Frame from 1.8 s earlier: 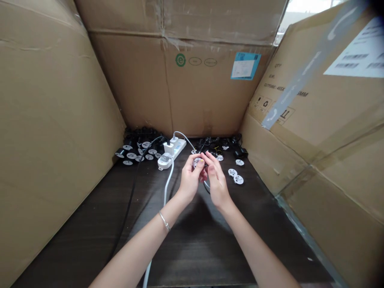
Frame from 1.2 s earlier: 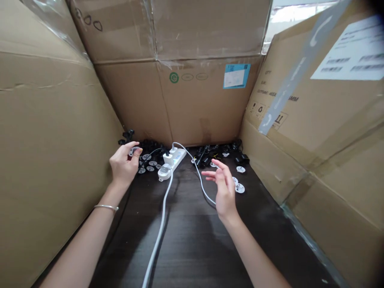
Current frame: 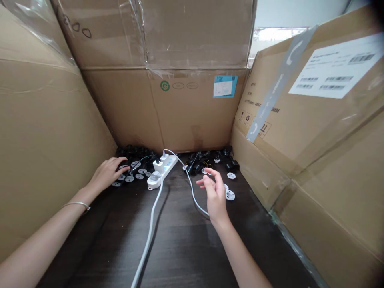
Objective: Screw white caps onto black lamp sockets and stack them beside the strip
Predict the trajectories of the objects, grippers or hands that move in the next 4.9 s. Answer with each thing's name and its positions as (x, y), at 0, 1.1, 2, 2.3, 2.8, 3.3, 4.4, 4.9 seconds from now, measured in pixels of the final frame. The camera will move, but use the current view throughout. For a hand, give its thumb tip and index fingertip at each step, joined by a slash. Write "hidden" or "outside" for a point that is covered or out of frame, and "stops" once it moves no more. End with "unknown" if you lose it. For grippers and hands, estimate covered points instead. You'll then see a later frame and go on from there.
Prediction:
black lamp socket with wires: hidden hidden (205, 147) (202, 171) (200, 179) (195, 180) (195, 177) (192, 177)
round white cap: hidden hidden hidden hidden (190, 184) (184, 184) (188, 183) (183, 180)
left hand: (129, 167)/(127, 160) (141, 155)/(140, 144) (183, 182)/(186, 180) (183, 183)/(183, 180) (191, 189)/(189, 178) (190, 191)/(183, 177) (191, 185)/(189, 182) (186, 182)/(182, 180)
right hand: (206, 175)/(206, 170) (223, 173)/(221, 171) (208, 146)/(207, 148) (205, 170)/(205, 169) (206, 177)/(205, 173) (199, 179)/(199, 178) (200, 178)/(200, 180) (197, 182)/(199, 174)

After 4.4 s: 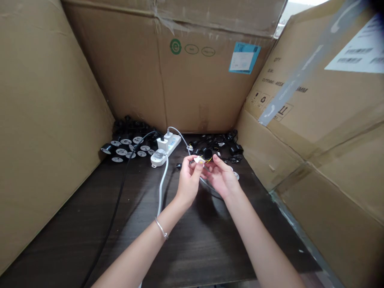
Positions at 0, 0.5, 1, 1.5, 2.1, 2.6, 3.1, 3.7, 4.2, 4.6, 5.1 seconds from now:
black lamp socket with wires: (207, 154) (203, 155) (206, 156) (205, 158) (204, 160) (202, 160) (205, 161) (206, 165) (202, 165) (202, 165) (199, 165)
round white cap: (199, 160) (194, 156) (198, 158) (201, 161) (202, 161) (202, 159) (204, 161) (206, 164) (202, 165) (202, 164) (199, 164)
left hand: (203, 161)/(199, 159) (199, 158)/(193, 157) (202, 165)/(197, 151) (205, 166)/(203, 153) (208, 167)/(203, 148) (204, 165)/(200, 146) (198, 160)/(203, 150) (204, 162)/(202, 159) (198, 164)/(197, 163) (197, 164)/(196, 161) (197, 165)/(193, 147)
right hand: (213, 155)/(211, 158) (208, 160)/(209, 153) (208, 161)/(210, 151) (208, 161)/(208, 153) (208, 161)/(206, 157) (208, 158)/(201, 157) (209, 158)/(202, 157) (210, 158)/(203, 161) (209, 156)/(203, 169) (209, 156)/(202, 154) (203, 163)/(199, 155)

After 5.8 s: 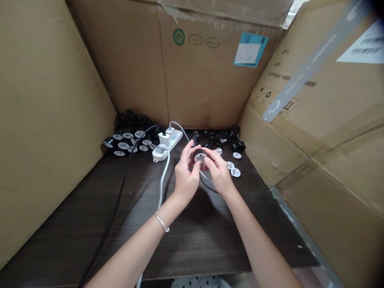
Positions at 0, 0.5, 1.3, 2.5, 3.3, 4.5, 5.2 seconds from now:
left hand: (200, 161)/(193, 142) (197, 162)/(203, 148) (197, 158)/(202, 154) (199, 163)/(206, 151) (201, 159)/(203, 156) (202, 163)/(206, 161) (200, 161)/(207, 155)
right hand: (205, 158)/(199, 148) (204, 159)/(199, 151) (203, 158)/(198, 155) (206, 158)/(200, 157) (211, 158)/(204, 154) (206, 163)/(205, 163) (211, 163)/(207, 159)

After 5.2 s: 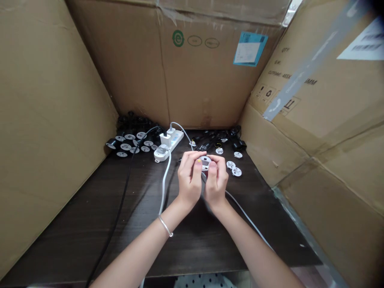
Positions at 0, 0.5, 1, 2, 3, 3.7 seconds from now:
black lamp socket with wires: (205, 164) (204, 162) (207, 160) (206, 159) (118, 109) (130, 129)
round white cap: (205, 163) (204, 162) (207, 159) (206, 158) (119, 113) (132, 128)
left hand: (200, 161)/(207, 155) (203, 164)/(206, 158) (204, 162)/(196, 149) (202, 160)/(200, 156) (111, 113)/(110, 105) (131, 126)/(130, 122)
right hand: (211, 163)/(207, 159) (207, 164)/(206, 159) (215, 161)/(213, 155) (208, 161)/(207, 154) (205, 162)/(211, 145) (209, 158)/(214, 144)

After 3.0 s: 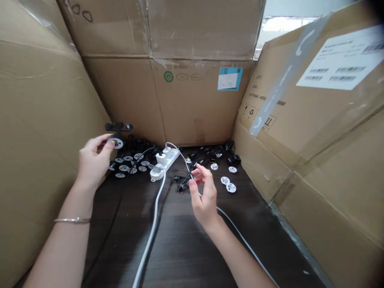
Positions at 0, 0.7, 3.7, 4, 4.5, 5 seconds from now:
black lamp socket with wires: (115, 140) (128, 153) stops
round white cap: (116, 143) (130, 152) (127, 154) stops
black lamp socket with wires: hidden hidden (204, 166) (195, 173) (182, 177) (184, 177)
left hand: (111, 142)/(111, 135) (130, 150)/(129, 146) (188, 166)/(187, 152) (191, 174)/(193, 164) (187, 174)/(189, 166) (188, 176)/(190, 168)
right hand: (192, 183)/(196, 167) (197, 178)/(201, 164) (208, 166)/(209, 163) (204, 169)/(198, 167) (194, 176)/(186, 169) (187, 181)/(184, 172)

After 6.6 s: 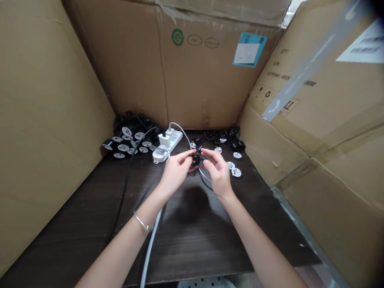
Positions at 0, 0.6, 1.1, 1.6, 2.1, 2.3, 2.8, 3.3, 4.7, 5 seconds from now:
round white cap: (236, 172) (236, 171) (209, 155) (211, 155) (210, 156) (209, 157) (204, 159) stops
left hand: (194, 157)/(198, 150) (200, 159)/(199, 152) (205, 165)/(200, 151) (205, 165)/(199, 148) (205, 164)/(198, 148) (204, 164)/(198, 148) (205, 167)/(200, 152) (205, 172)/(204, 154) (202, 158)/(203, 156) (206, 163)/(204, 156)
right hand: (207, 159)/(203, 150) (234, 171)/(237, 168) (211, 159)/(211, 145) (212, 162)/(212, 150) (211, 162)/(211, 149) (209, 163)/(210, 150) (203, 165)/(205, 153) (204, 165)/(201, 157) (202, 166)/(198, 157) (201, 168)/(201, 150)

